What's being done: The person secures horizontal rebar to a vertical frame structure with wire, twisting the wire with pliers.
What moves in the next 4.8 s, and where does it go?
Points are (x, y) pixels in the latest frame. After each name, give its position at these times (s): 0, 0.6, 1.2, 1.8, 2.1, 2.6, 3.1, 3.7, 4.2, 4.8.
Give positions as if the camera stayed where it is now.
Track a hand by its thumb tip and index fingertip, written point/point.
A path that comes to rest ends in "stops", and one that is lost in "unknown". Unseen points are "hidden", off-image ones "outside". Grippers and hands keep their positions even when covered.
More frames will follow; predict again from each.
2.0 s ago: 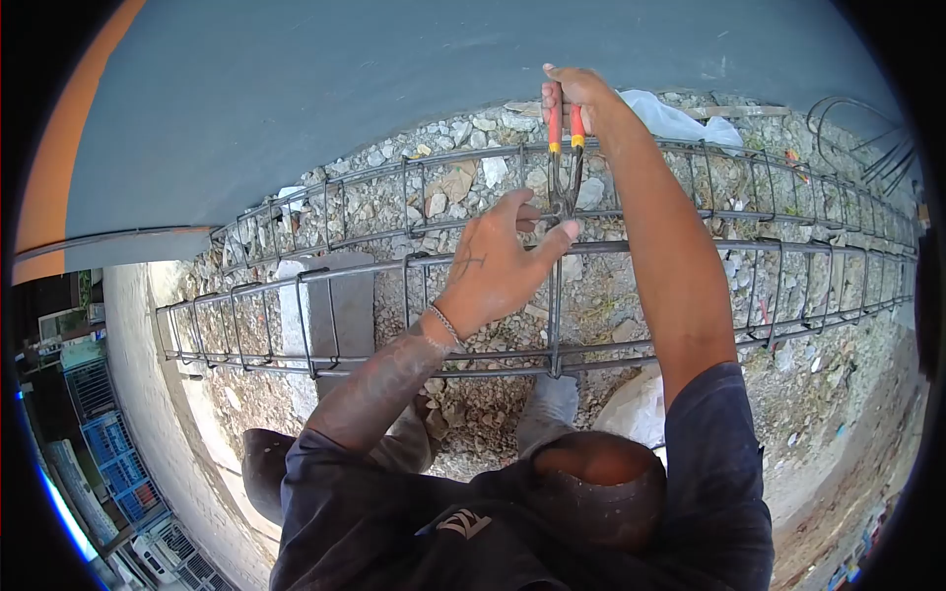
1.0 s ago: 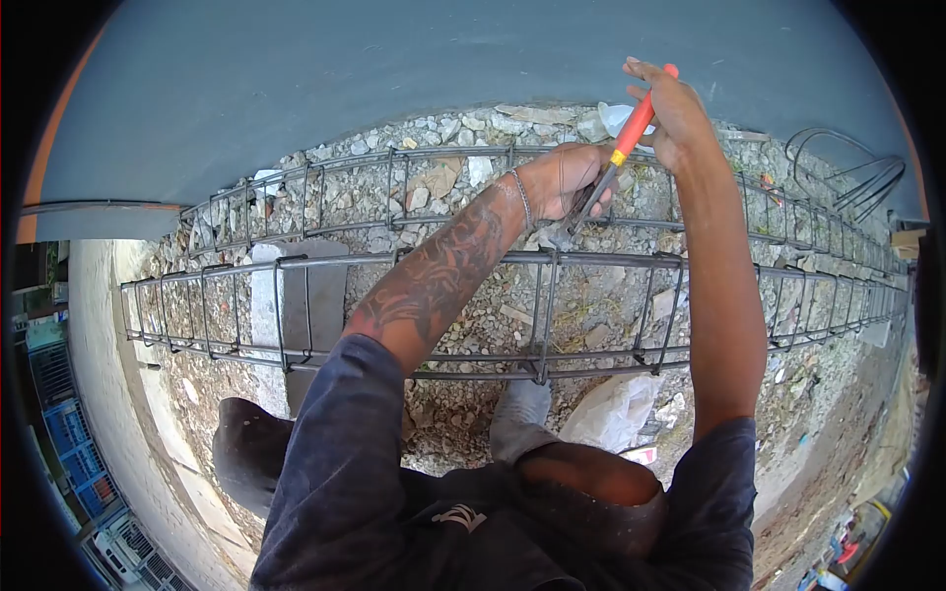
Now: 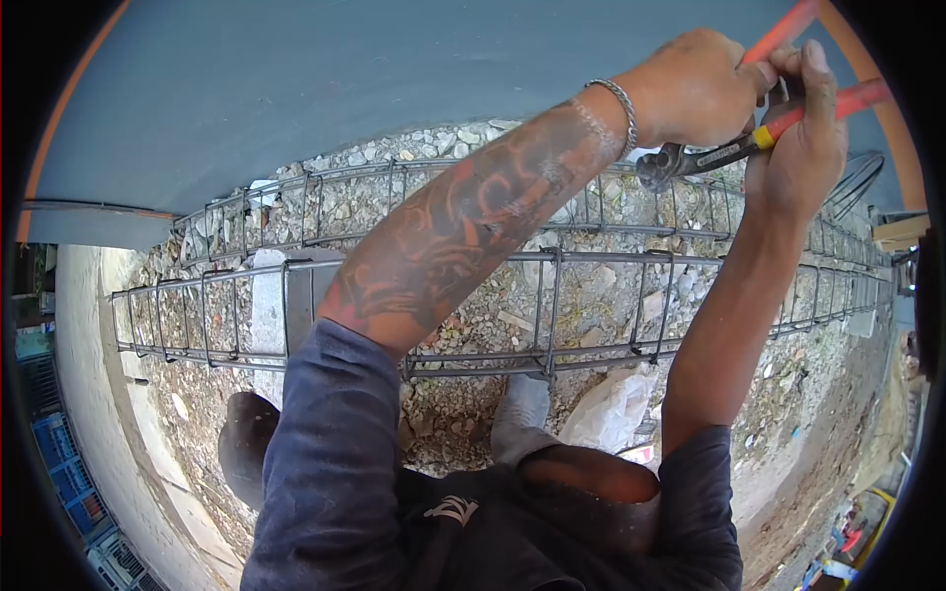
red-handled pliers: (757, 124) (620, 170) (615, 172) (622, 181) (628, 186) (628, 181) (638, 182) (578, 128) (626, 187) (640, 178)
left hand: (752, 70)/(734, 97) (595, 214)/(549, 196) (567, 103)/(612, 166) (594, 117)/(630, 174) (635, 157)/(639, 182) (644, 214)/(648, 194) (674, 209)/(644, 212) (608, 146)/(588, 159) (624, 210)/(600, 200) (659, 211)/(643, 217)
right hand: (831, 86)/(794, 66) (676, 116)/(656, 114) (661, 117)/(645, 126) (664, 119)/(643, 123) (666, 127)/(651, 138) (688, 85)/(675, 101) (729, 103)/(689, 76) (564, 47)/(580, 73) (628, 144)/(625, 149) (702, 109)/(685, 102)

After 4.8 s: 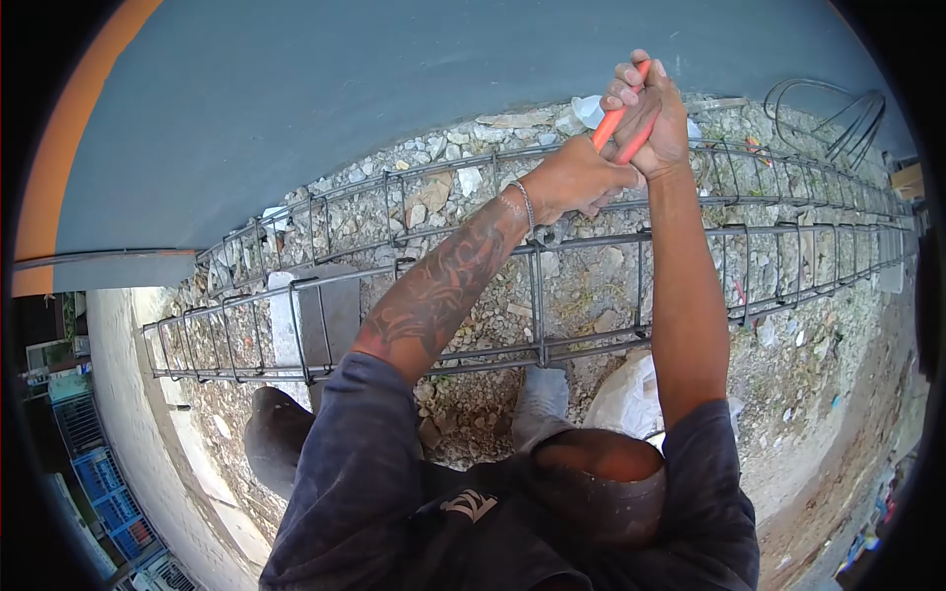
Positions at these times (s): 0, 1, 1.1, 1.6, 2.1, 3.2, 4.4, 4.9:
red-handled pliers: (608, 151) (583, 151) (597, 159) (603, 140) (651, 116) (641, 436) (696, 410) (696, 410)
short piece of tie wire: hidden hidden hidden hidden hidden (770, 414) (677, 357) (627, 379)
left hand: (635, 181)/(620, 191) (609, 160)/(575, 159) (625, 171)/(601, 179) (614, 137)/(584, 131) (556, 170)/(535, 93) (521, 431)/(500, 419) (603, 314)/(622, 340) (613, 369)/(620, 413)
right hand: (658, 64)/(639, 61) (667, 31)/(577, 26) (704, 58)/(604, 46) (694, 20)/(623, 16) (708, 5)/(664, 5) (765, 438)/(754, 422) (679, 378)/(685, 346) (645, 393)/(639, 351)

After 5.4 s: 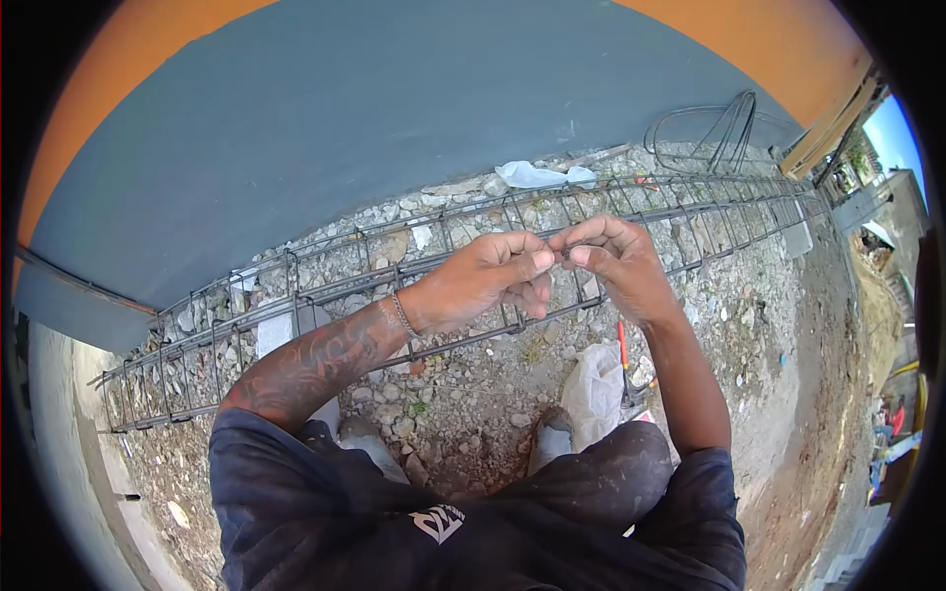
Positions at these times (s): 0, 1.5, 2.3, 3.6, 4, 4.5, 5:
short piece of tie wire: (559, 254) (521, 231) (564, 235) (562, 273) (574, 275) (568, 282) (562, 294)
left hand: (549, 251)/(551, 271) (512, 230)/(517, 258) (557, 245)/(556, 248) (559, 276)/(551, 273) (550, 288)/(550, 277) (567, 289)/(556, 300) (558, 306)/(546, 314)
right hand: (573, 252)/(568, 241) (546, 224)/(546, 210) (589, 255)/(581, 233) (571, 269)/(568, 271) (577, 274)/(576, 286) (579, 283)/(576, 280) (581, 291)/(574, 294)

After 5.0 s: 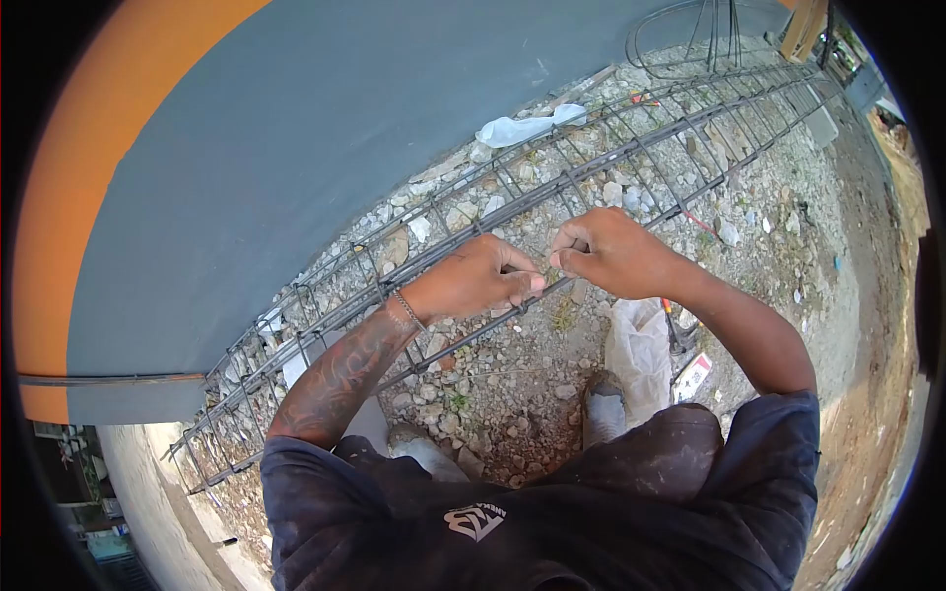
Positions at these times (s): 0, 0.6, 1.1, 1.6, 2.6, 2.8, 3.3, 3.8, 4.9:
short piece of tie wire: (547, 269) (615, 265) (661, 255) (663, 222) (611, 154) (590, 153) (572, 152) (563, 170) (558, 185)
left hand: (543, 285)/(535, 295) (600, 291)/(593, 280) (657, 279)/(643, 268) (669, 235)/(671, 246) (607, 153)/(603, 152) (587, 151)/(583, 153) (562, 139)/(566, 155) (552, 156)/(554, 171) (556, 167)/(553, 173)
right hand: (567, 260)/(564, 263) (639, 273)/(623, 269) (683, 259)/(662, 245) (700, 216)/(689, 196) (626, 167)/(627, 165) (599, 169)/(602, 168) (587, 159)/(584, 158) (574, 177)/(570, 181) (566, 198)/(555, 204)

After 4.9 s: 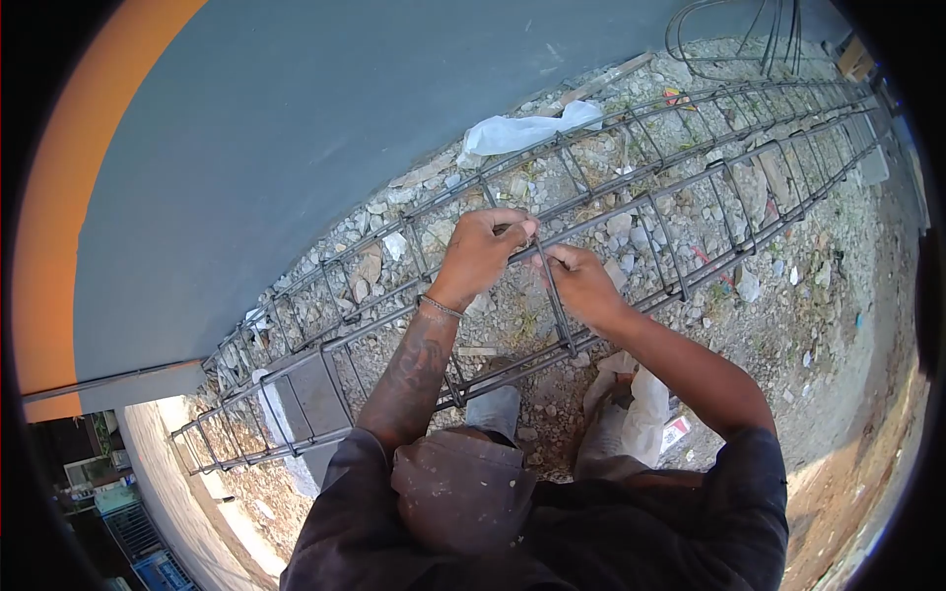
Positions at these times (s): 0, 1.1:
left hand: (532, 227)/(531, 227) (524, 274)/(517, 260)

